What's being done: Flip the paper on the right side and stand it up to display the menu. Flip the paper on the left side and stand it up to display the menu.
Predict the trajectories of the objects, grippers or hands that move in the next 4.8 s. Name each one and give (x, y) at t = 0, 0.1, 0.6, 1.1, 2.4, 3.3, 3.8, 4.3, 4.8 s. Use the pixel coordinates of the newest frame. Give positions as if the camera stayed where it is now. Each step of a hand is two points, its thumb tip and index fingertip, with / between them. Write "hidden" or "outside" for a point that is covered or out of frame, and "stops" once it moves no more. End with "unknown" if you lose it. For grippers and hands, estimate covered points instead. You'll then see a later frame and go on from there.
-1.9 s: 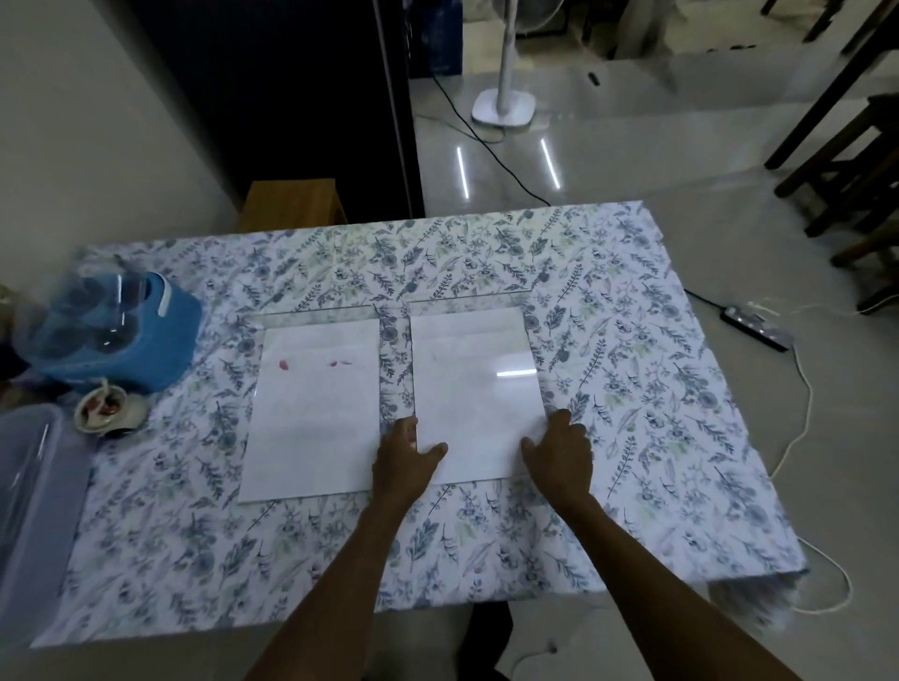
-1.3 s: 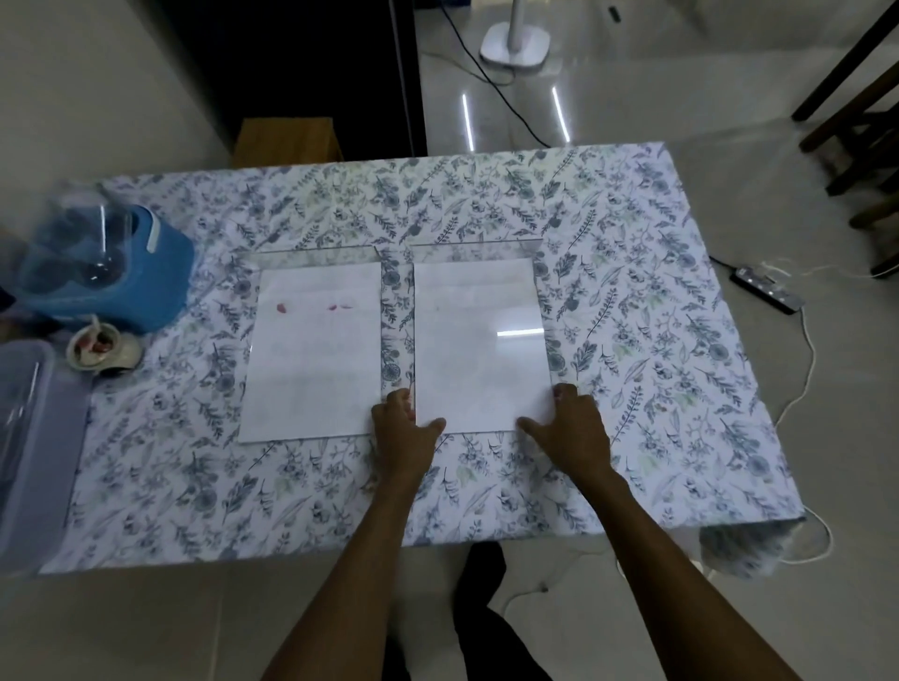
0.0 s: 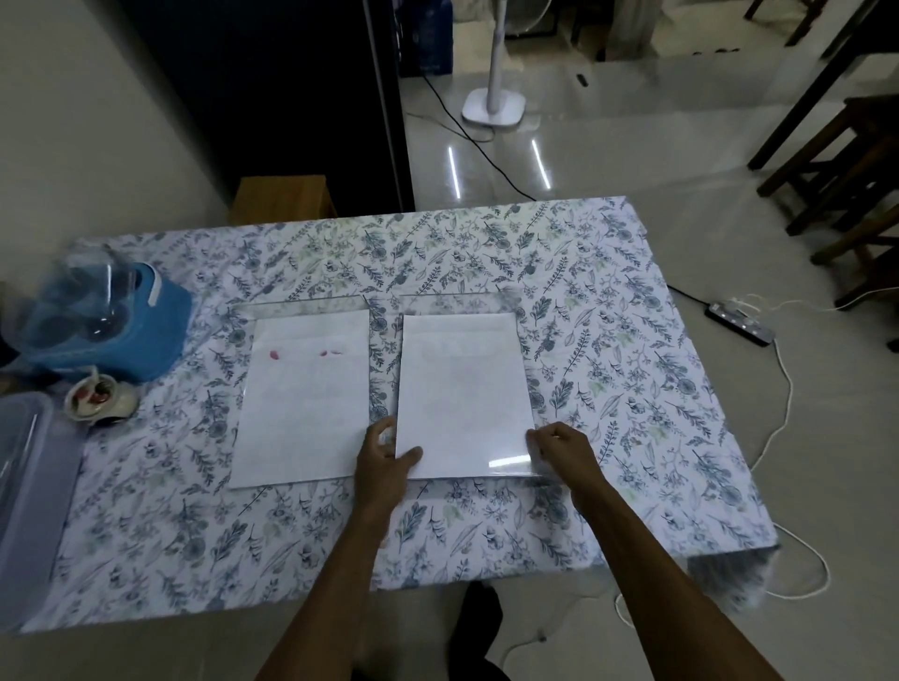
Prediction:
Thai food menu stand: (464, 390) (466, 389) (455, 403) (446, 405) (438, 285) (441, 288) (442, 294) stops
left hand: (415, 453)/(399, 425) (413, 449)/(405, 425) (387, 430)/(388, 421) (359, 400)/(370, 427) (372, 215)/(371, 257) (375, 252)/(376, 274) (378, 272)/(380, 281) (325, 324)/(326, 326) (228, 414)/(227, 412)
right hand: (532, 436)/(535, 444) (535, 431)/(534, 424) (531, 426)/(523, 424) (541, 389)/(518, 407) (497, 212)/(501, 251) (498, 241)/(507, 277) (490, 275)/(508, 288) (458, 365)/(498, 369) (349, 426)/(389, 418)

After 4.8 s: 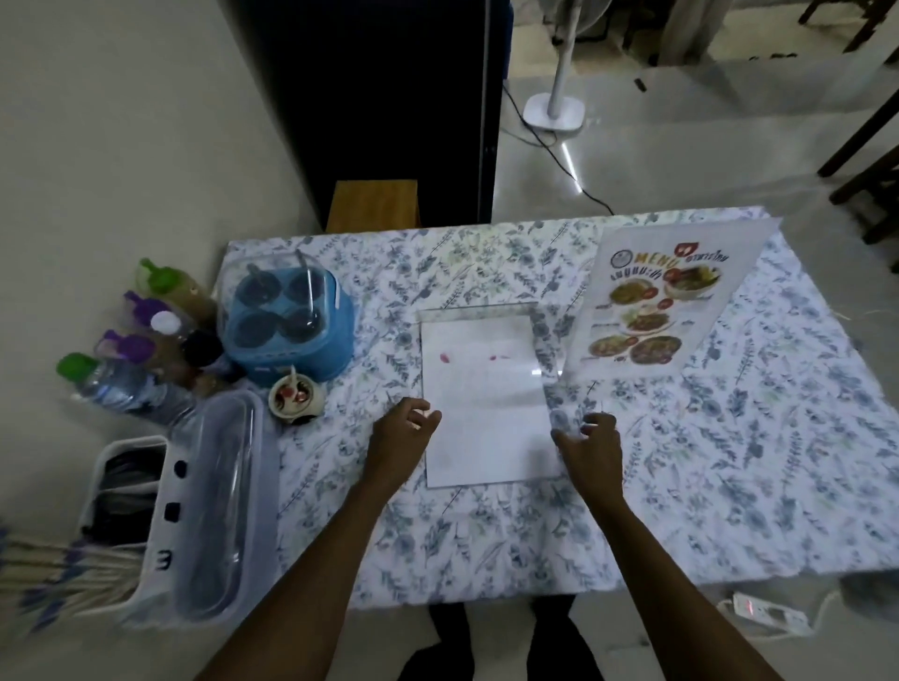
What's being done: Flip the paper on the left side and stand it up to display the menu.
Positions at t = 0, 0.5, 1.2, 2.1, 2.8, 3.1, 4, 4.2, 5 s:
Chinese food menu stand: (486, 395) (484, 397) (503, 436) (481, 349) (473, 328) stops
left hand: (438, 415)/(429, 413) (437, 449)/(419, 435) (425, 496)/(428, 470) (417, 321)/(409, 330) (410, 303)/(412, 314) (411, 313)/(413, 319) (420, 334)/(415, 332) (421, 334)/(412, 333) (550, 397)/(519, 386)
right hand: (551, 429)/(583, 422) (545, 446)/(559, 434) (613, 485)/(603, 473) (567, 302)/(566, 300) (548, 279)/(549, 277) (545, 285)/(547, 283) (542, 308)/(544, 313) (550, 309)/(549, 319) (665, 399)/(659, 392)

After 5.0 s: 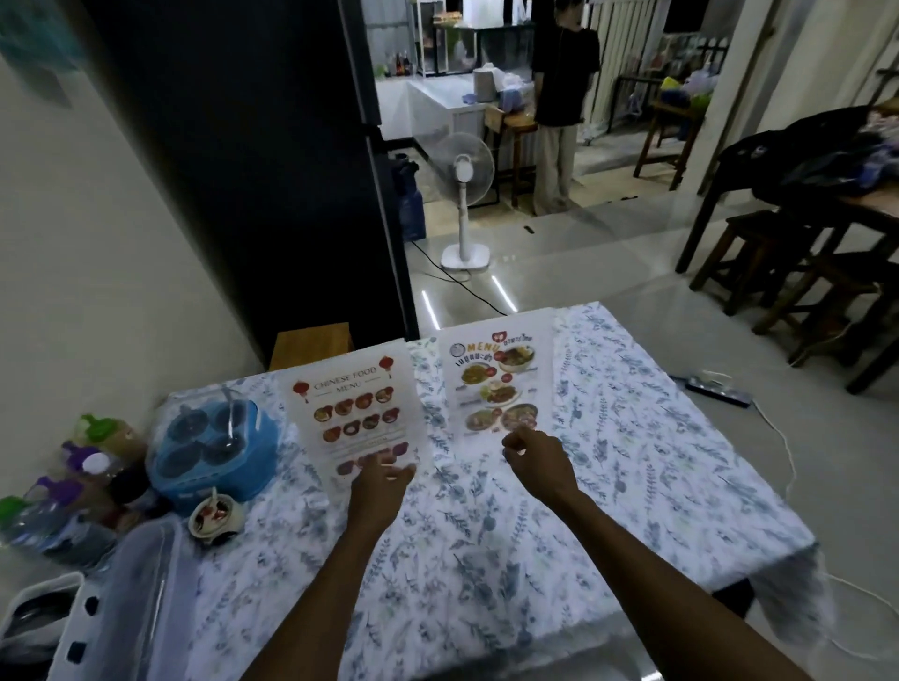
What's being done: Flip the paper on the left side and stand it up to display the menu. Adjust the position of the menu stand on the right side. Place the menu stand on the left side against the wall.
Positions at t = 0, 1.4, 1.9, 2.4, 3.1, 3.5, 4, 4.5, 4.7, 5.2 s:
Thai food menu stand: (499, 385) (502, 379) (559, 333) (584, 293) (570, 271) stops
left hand: (414, 461)/(396, 459) (480, 415)/(463, 419) (536, 367)/(520, 368) (568, 320)/(549, 329) (560, 294)/(540, 310) (560, 301)/(537, 302) (556, 304)/(524, 292) (544, 354)/(515, 347) (518, 394)/(488, 388) (391, 469)/(360, 464)
right hand: (507, 447)/(506, 444) (550, 406)/(548, 409) (604, 364)/(611, 365) (624, 314)/(629, 321) (608, 297)/(612, 300) (607, 295)/(611, 300) (614, 309)/(618, 302) (599, 361)/(602, 349) (572, 397)/(573, 381) (462, 468)/(459, 449)

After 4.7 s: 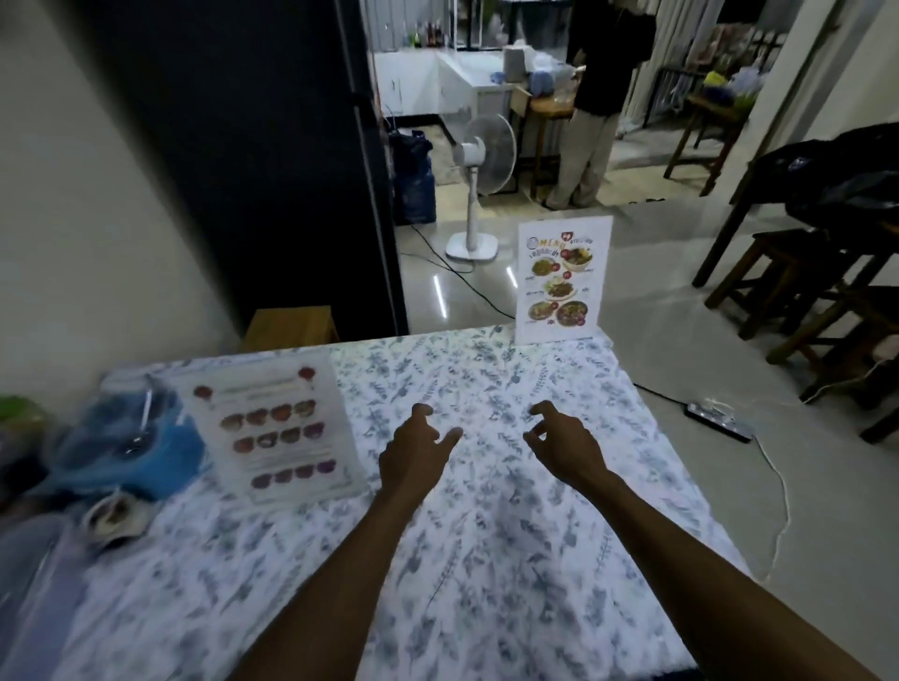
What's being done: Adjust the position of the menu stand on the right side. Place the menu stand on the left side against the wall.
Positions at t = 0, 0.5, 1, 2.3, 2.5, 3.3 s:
Chinese food menu stand: (275, 435) (275, 435) (275, 435) (182, 290) (136, 302) (97, 319)
left hand: (455, 427)/(425, 414) (284, 504)/(255, 490) (245, 481)/(218, 473) (150, 316)/(155, 315) (106, 328)/(103, 336) (69, 361)/(67, 363)
right hand: (523, 434)/(529, 415) (378, 506)/(383, 481) (355, 473)/(367, 451) (251, 335)/(259, 338) (205, 342)/(214, 345) (170, 358)/(175, 353)

